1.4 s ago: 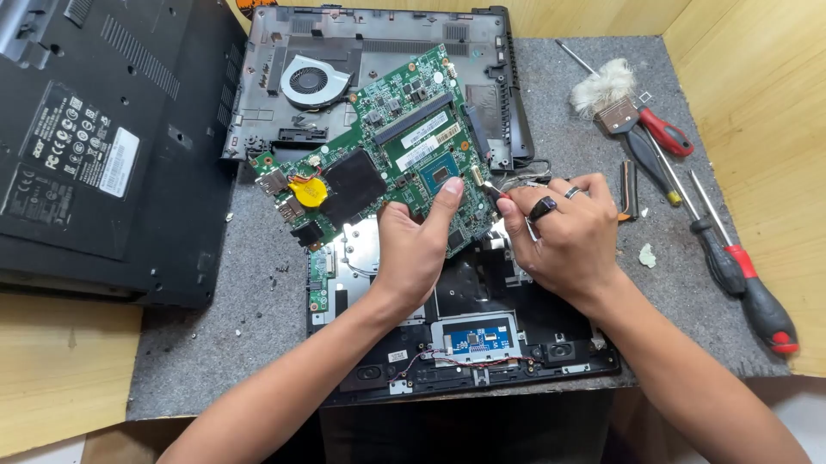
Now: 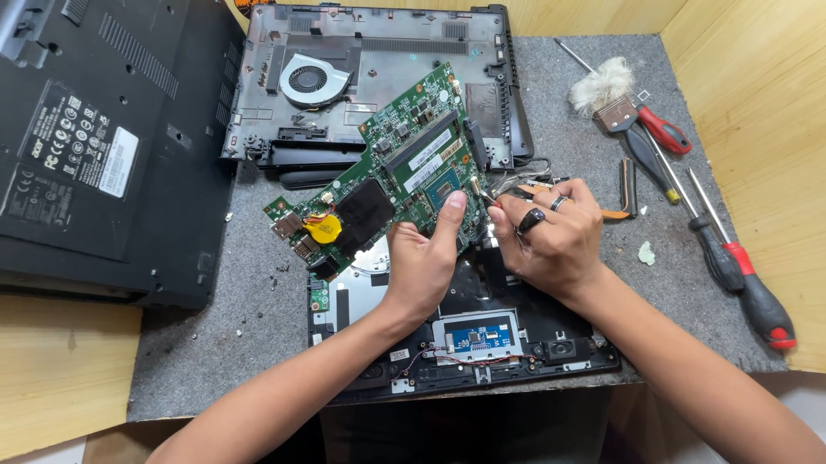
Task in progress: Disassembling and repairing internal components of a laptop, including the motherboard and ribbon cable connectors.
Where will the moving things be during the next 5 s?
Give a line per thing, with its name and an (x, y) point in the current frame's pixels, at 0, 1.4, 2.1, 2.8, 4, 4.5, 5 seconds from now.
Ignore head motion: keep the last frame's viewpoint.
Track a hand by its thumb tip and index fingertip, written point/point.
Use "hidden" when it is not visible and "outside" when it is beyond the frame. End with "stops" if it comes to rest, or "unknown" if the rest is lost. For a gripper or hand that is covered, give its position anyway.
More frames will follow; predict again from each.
green laptop motherboard: (396, 182) (392, 172) (400, 177) (389, 166) (403, 179) (407, 179) (394, 169)
left hand: (469, 206)/(455, 265) (468, 199)/(456, 255) (471, 203)/(459, 259) (464, 187)/(443, 216) (466, 204)/(457, 252) stops

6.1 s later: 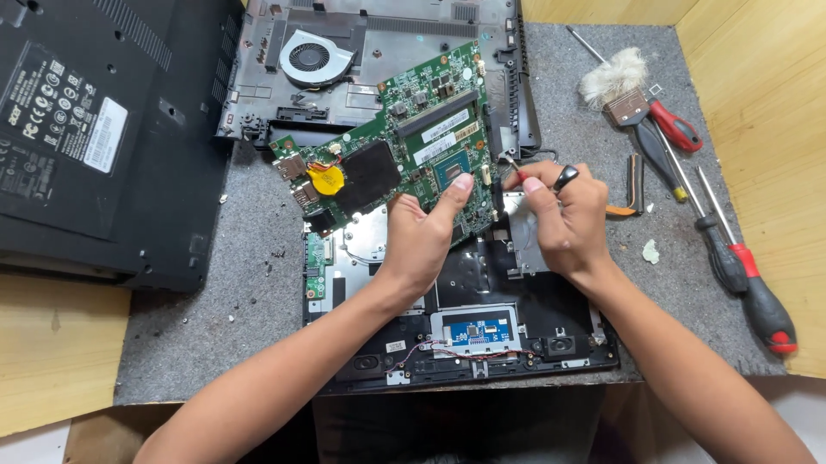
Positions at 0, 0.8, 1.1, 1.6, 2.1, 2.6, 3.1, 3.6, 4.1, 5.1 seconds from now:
green laptop motherboard: (403, 153) (406, 155) (404, 155) (398, 156) (394, 160) (392, 165) (396, 171) (415, 182) (392, 160) (389, 162)
small red precision screwdriver: (524, 175) (521, 172) (519, 168) (509, 179) (504, 185) (498, 187) (499, 187) (500, 188) (494, 179) (490, 183)
left hand: (479, 191)/(461, 243) (479, 187)/(457, 238) (480, 189)/(457, 240) (477, 184)/(454, 244) (468, 186)/(450, 248) (463, 196)/(457, 243) (459, 206)/(448, 242) (459, 202)/(445, 230) (453, 193)/(435, 214) (452, 189)/(434, 202)
right hand: (527, 174)/(504, 189) (522, 167)/(514, 158) (520, 168)/(511, 152) (514, 183)/(508, 167) (510, 189)/(502, 173) (502, 189)/(494, 174) (502, 190)/(499, 176) (502, 192)/(496, 177) (494, 182)/(490, 165) (492, 189)/(488, 173)

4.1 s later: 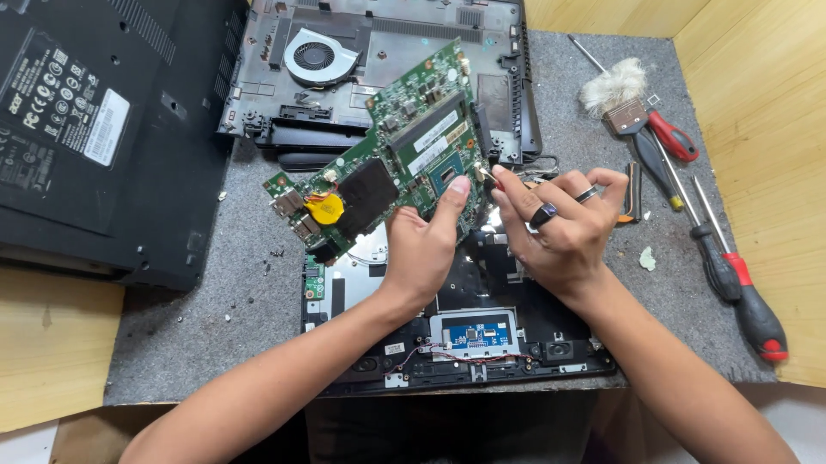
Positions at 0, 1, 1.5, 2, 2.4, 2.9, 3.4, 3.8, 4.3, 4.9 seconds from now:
green laptop motherboard: (395, 164) (392, 165) (393, 170) (390, 167) (398, 174) (394, 163) (406, 170) (410, 174) (399, 160) (424, 163)
small red precision screwdriver: (499, 186) (495, 189) (497, 189) (495, 189) (499, 194) (499, 189) (502, 191) (506, 191) (513, 181) (517, 191)
left hand: (455, 198)/(437, 218) (454, 194)/(435, 207) (464, 193)/(445, 209) (475, 181)/(450, 202) (486, 181)/(460, 203) (472, 181)/(448, 201) (482, 191)/(459, 209) (477, 197)/(456, 211) (459, 187)/(444, 197) (474, 207)/(465, 230)

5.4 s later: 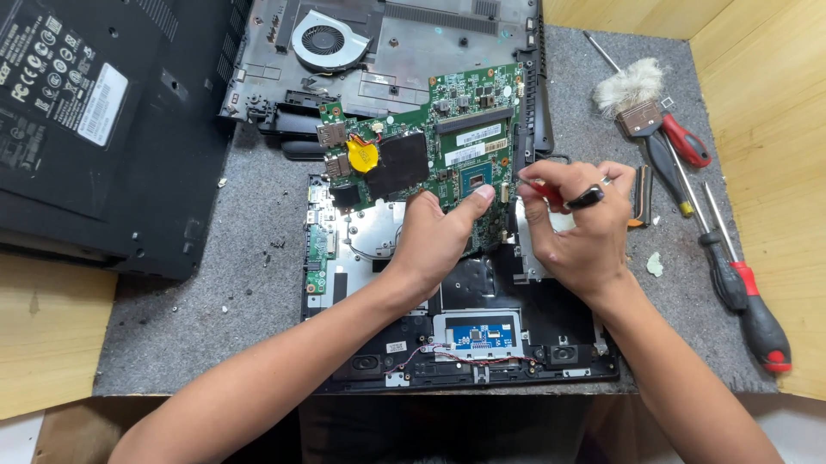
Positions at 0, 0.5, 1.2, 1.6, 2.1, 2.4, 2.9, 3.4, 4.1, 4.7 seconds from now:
green laptop motherboard: (432, 156) (444, 161) (420, 154) (409, 147) (414, 137) (403, 133) (397, 131) (398, 141) stops
small red precision screwdriver: (547, 192) (541, 236) (587, 229) (562, 208) (533, 191) (495, 225) (485, 227) (478, 232) stops
left hand: (484, 202)/(470, 226) (486, 203)/(472, 225) (476, 189)/(466, 203) (471, 176)/(462, 186) (453, 146)/(455, 176) (438, 159)/(437, 189) (432, 161)/(446, 187) (435, 164)/(453, 193) (432, 162)/(450, 199) (432, 161)/(444, 195)
right hand: (517, 185)/(520, 175) (519, 186)/(517, 191) (572, 174)/(558, 190) (529, 186)/(560, 176) (533, 198)/(528, 188) (494, 231)/(493, 215) (491, 235)/(489, 224) (481, 239)/(479, 227) stops

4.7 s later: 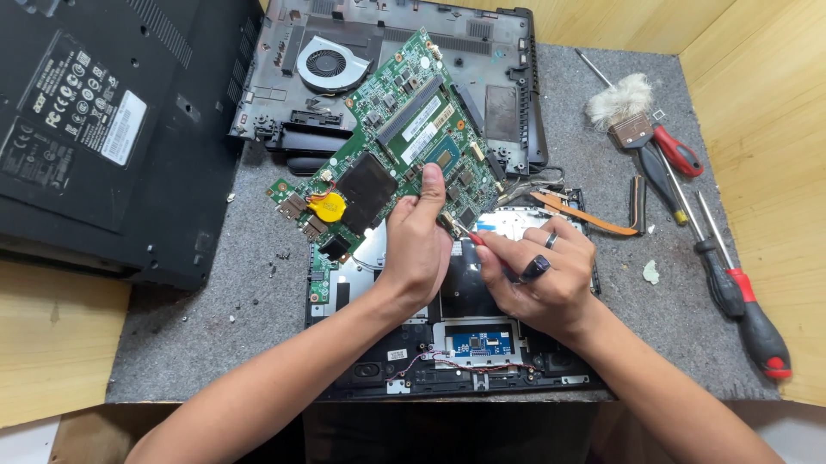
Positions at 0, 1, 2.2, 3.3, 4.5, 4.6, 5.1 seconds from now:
green laptop motherboard: (392, 155) (397, 158) (406, 160) (408, 163) (416, 173) (418, 174) (412, 170)
small red precision screwdriver: (476, 240) (483, 244) (496, 254) (552, 230) (542, 226) (542, 226) (551, 225)
left hand: (429, 174)/(442, 206) (427, 177)/(438, 202) (437, 181)/(439, 212) (472, 182)/(450, 226) (479, 198)/(458, 261) (480, 199)/(457, 266) (476, 196)/(461, 259)
right hand: (482, 248)/(479, 233) (486, 249)/(486, 241) (490, 252)/(488, 241) (537, 211)/(535, 204) (537, 220)/(534, 213) (534, 219)/(532, 211) (537, 212)/(539, 205)

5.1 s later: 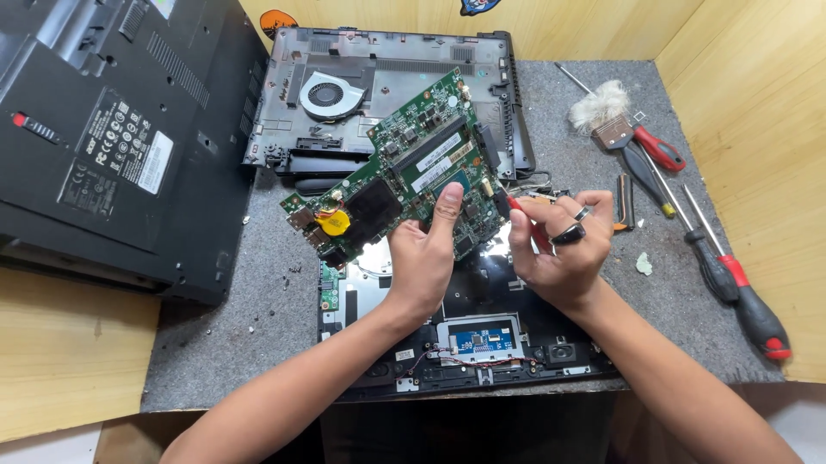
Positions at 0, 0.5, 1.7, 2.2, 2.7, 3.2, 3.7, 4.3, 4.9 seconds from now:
green laptop motherboard: (401, 182) (405, 182) (412, 185) (388, 150) (324, 138) (333, 136) (374, 137) (372, 128) (340, 120)
small red precision screwdriver: (528, 220) (519, 218) (527, 223) (579, 169) (602, 156) (585, 171) (556, 199) (574, 194) (519, 216)
left hand: (461, 201)/(452, 260) (464, 206)/(451, 265) (469, 210)/(464, 260) (439, 163)/(433, 213) (369, 125)/(335, 180) (374, 131)/(337, 177) (393, 158)/(370, 151) (388, 148)/(368, 137) (337, 127)/(347, 166)
right hand: (514, 210)/(515, 204) (508, 213)/(509, 205) (515, 214)/(515, 207) (580, 177)/(582, 182) (595, 148)/(588, 132) (558, 147)/(553, 144) (537, 186)/(538, 177) (558, 184)/(559, 178) (522, 221)/(511, 218)

